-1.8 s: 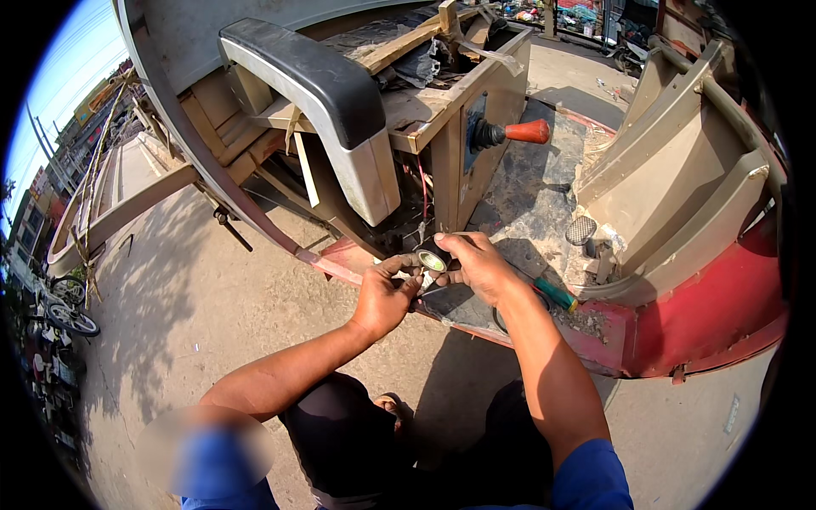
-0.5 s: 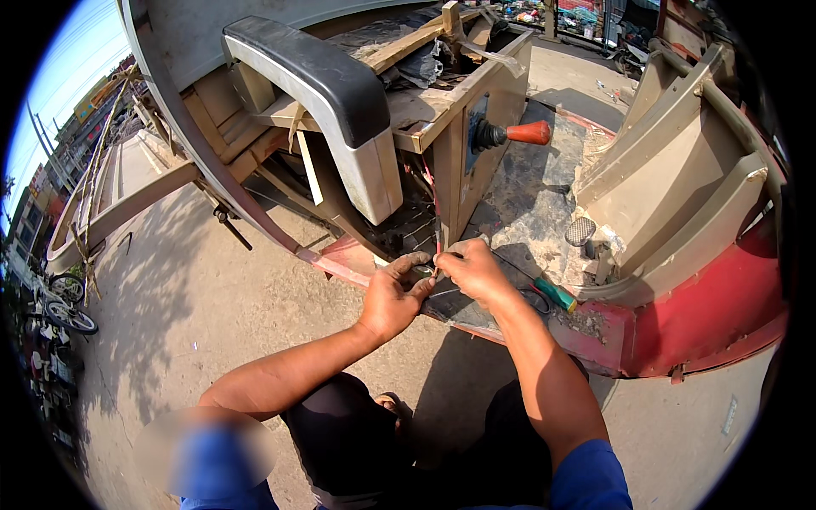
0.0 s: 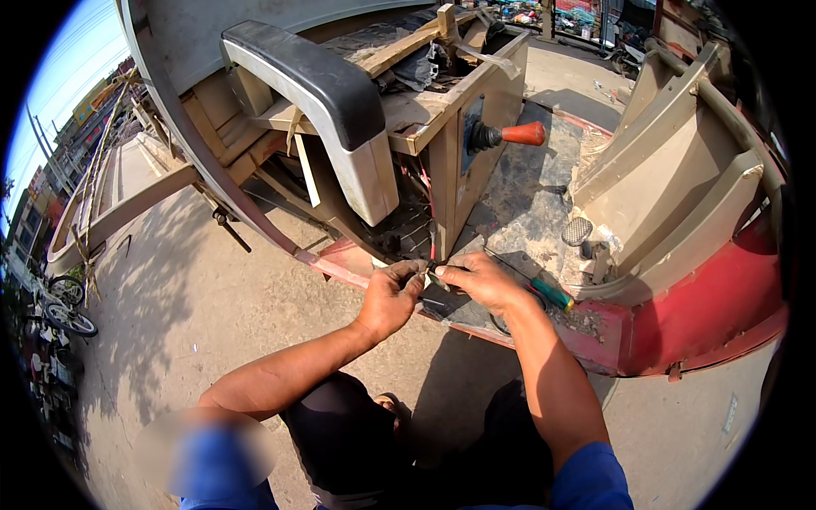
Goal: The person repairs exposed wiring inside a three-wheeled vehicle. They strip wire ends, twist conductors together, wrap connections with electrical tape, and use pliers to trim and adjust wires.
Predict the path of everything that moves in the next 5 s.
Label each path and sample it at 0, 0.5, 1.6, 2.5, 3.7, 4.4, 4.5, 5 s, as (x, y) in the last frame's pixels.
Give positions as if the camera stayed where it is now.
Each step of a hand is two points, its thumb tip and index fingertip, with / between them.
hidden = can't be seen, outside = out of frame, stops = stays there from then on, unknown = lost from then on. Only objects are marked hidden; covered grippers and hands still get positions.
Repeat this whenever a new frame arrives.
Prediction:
black electrical tape roll: (439, 270) (443, 268) (438, 272) (421, 265) (441, 286) (439, 274) (427, 269) (411, 273)
right hand: (441, 271)/(448, 285) (448, 272)/(448, 279) (432, 278)/(434, 279) (443, 244)/(439, 258) (430, 255)/(434, 258) (437, 252)/(440, 260) stops

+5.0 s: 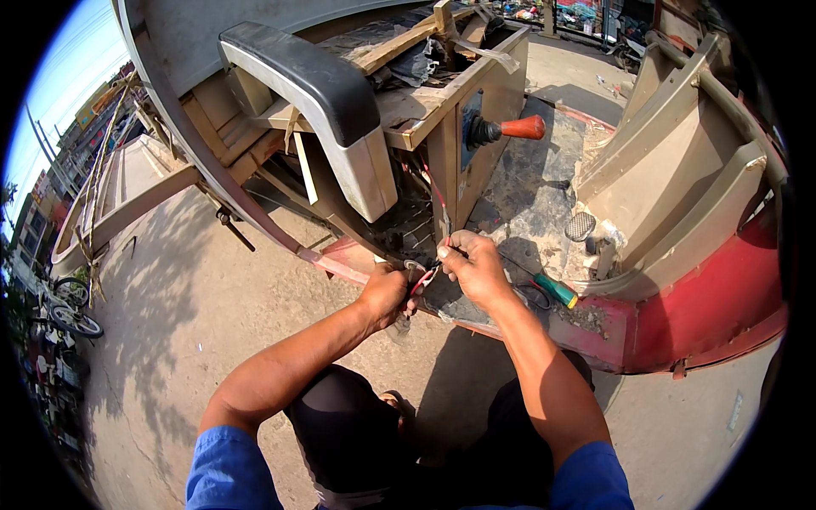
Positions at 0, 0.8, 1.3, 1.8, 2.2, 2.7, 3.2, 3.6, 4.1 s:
black electrical tape roll: (413, 270) (446, 285) (444, 277) (418, 258) (416, 300) (439, 293) (448, 285) (444, 273) (417, 251)
left hand: (418, 272)/(424, 276) (435, 286)/(432, 271) (431, 279)/(434, 264) (417, 257)/(423, 261) (422, 266)/(422, 266) (434, 271)/(431, 278) (433, 274)/(434, 277) (435, 276)/(433, 278) (435, 268)/(432, 284)
right hand: (440, 249)/(441, 254) (444, 257)/(448, 259) (445, 252)/(442, 257) (446, 252)/(446, 255) (444, 255)/(447, 260) (436, 259)/(442, 262) (441, 276)/(446, 276) (441, 238)/(446, 262) (448, 247)/(443, 256)

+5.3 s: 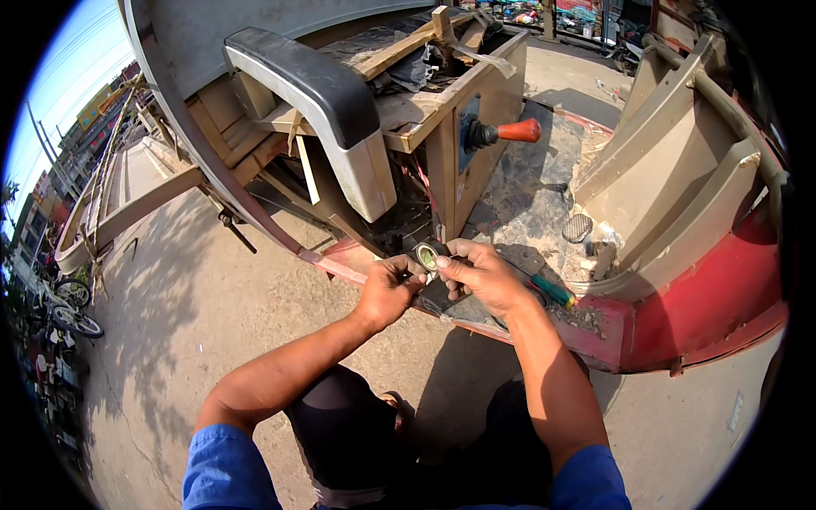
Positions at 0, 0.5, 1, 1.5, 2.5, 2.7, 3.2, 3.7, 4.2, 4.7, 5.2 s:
black electrical tape roll: (430, 256) (419, 260) (439, 277) (420, 251) (439, 275) (442, 260) (414, 248) (443, 269) (432, 262) (415, 250) (423, 259)
left hand: (426, 274)/(421, 281) (414, 254)/(415, 280) (418, 256)/(416, 280) (422, 266)/(422, 280) (415, 254)/(417, 275) (420, 254)/(422, 268) stops
right hand: (440, 260)/(435, 262) (435, 269)/(433, 256) (444, 264)/(442, 278) (435, 257)/(429, 253) (446, 259)/(443, 274) (449, 256)/(447, 268) (436, 257)/(431, 239) (431, 269)/(433, 272) (437, 265)/(436, 268) (437, 237)/(432, 242) (427, 258)/(429, 262)

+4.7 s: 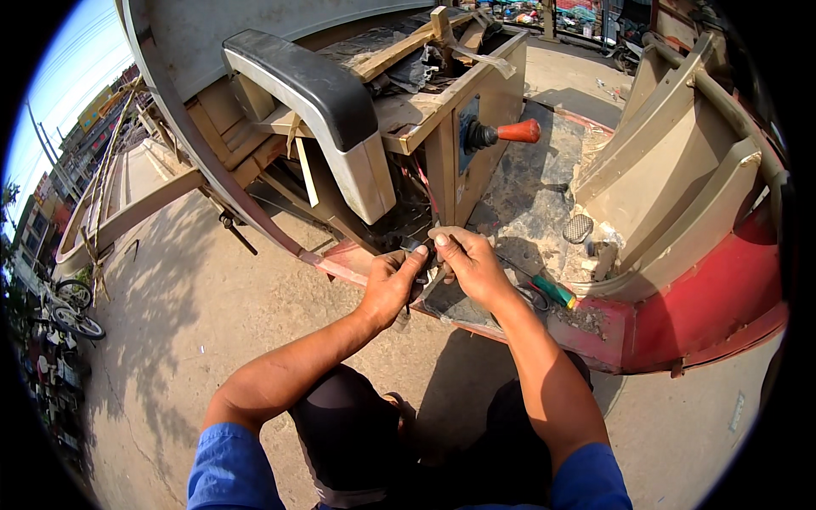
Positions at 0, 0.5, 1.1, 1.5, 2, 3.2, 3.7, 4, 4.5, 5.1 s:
black electrical tape roll: (416, 251) (424, 260) (433, 271) (418, 267) (406, 251) (445, 279) (409, 251) (406, 275) (421, 275) (439, 293)
left hand: (424, 251)/(423, 273) (424, 257)/(419, 275) (422, 261)/(417, 264) (441, 285)/(426, 263) (418, 255)/(423, 259) (433, 283)/(428, 264) (412, 253)/(412, 258) (413, 263)/(416, 269) (429, 274)/(425, 256) (433, 287)/(434, 280)
right hand: (438, 238)/(433, 244) (428, 260)/(430, 264) (430, 288)/(437, 284) (427, 257)/(428, 269) (435, 242)/(435, 257) (436, 250)/(434, 254) (440, 246)/(436, 253) (433, 253)/(434, 261) (437, 256)/(443, 263) (434, 259)/(443, 262)

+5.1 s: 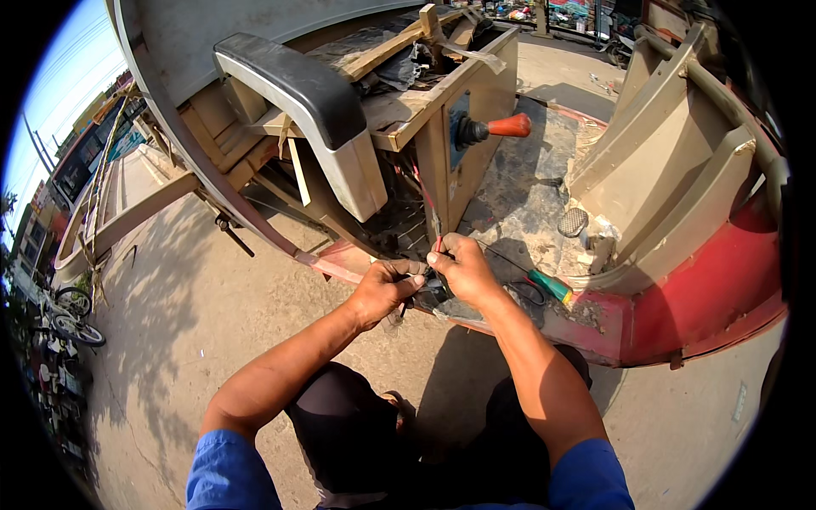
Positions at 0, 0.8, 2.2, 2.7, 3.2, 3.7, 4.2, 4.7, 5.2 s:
black electrical tape roll: (433, 289) (401, 258) (442, 286) (434, 257) (412, 253) (439, 276) (435, 254) (413, 254) (439, 272)
left hand: (428, 284)/(429, 277) (409, 262)/(412, 267) (424, 271)/(423, 273) (430, 275)/(423, 279) (421, 253)/(418, 278) (419, 256)/(413, 280) (430, 274)/(425, 279) (417, 247)/(414, 276) (416, 251)/(409, 280)
right hand: (428, 255)/(438, 259) (431, 251)/(437, 257) (434, 268)/(438, 281) (450, 245)/(451, 252) (436, 259)/(431, 255) (436, 261)/(434, 269) (445, 248)/(433, 244) (439, 260)/(436, 247) (437, 265)/(435, 268)

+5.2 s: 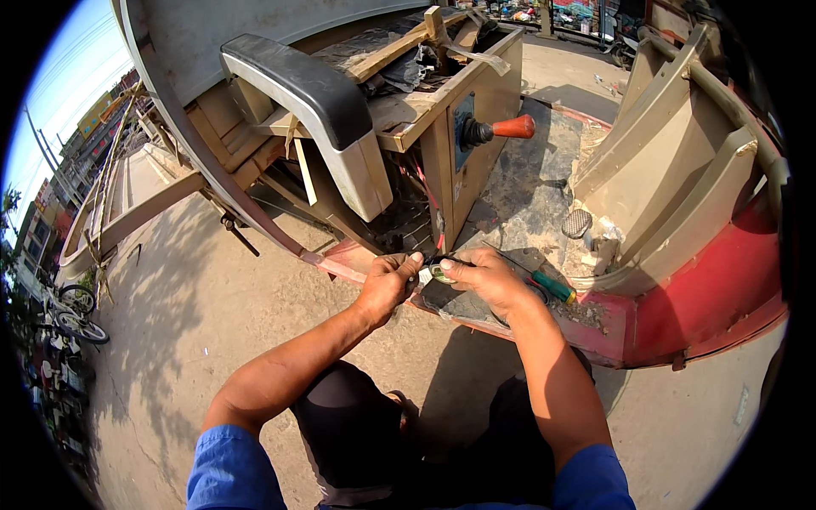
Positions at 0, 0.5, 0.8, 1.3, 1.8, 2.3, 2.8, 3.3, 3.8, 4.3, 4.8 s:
black electrical tape roll: (442, 272) (429, 251) (414, 245) (428, 266) (437, 252) (417, 243) (432, 264) (446, 263) (465, 264) (462, 267) (461, 271)
red and black wires with white connector: (425, 272) (428, 271) (424, 267) (425, 273) (432, 270) (426, 272) (425, 270) (429, 271) (439, 263) stops
left hand: (420, 251)/(413, 279) (433, 266)/(427, 277) (421, 250)/(425, 276) (415, 245)/(409, 276) (430, 258)/(432, 273) (422, 251)/(425, 276) (420, 250)/(421, 275) (431, 250)/(431, 270) (443, 246)/(438, 263) (449, 247)/(450, 261) (448, 249)/(447, 263)
right hand: (441, 265)/(439, 268) (441, 237)/(428, 243) (436, 230)/(424, 228) (430, 266)/(435, 265) (447, 247)/(434, 250) (437, 232)/(423, 242) (432, 261)/(433, 260) (449, 270)/(453, 274) (450, 265)/(460, 274) (460, 256)/(454, 258) (459, 260)/(455, 265)

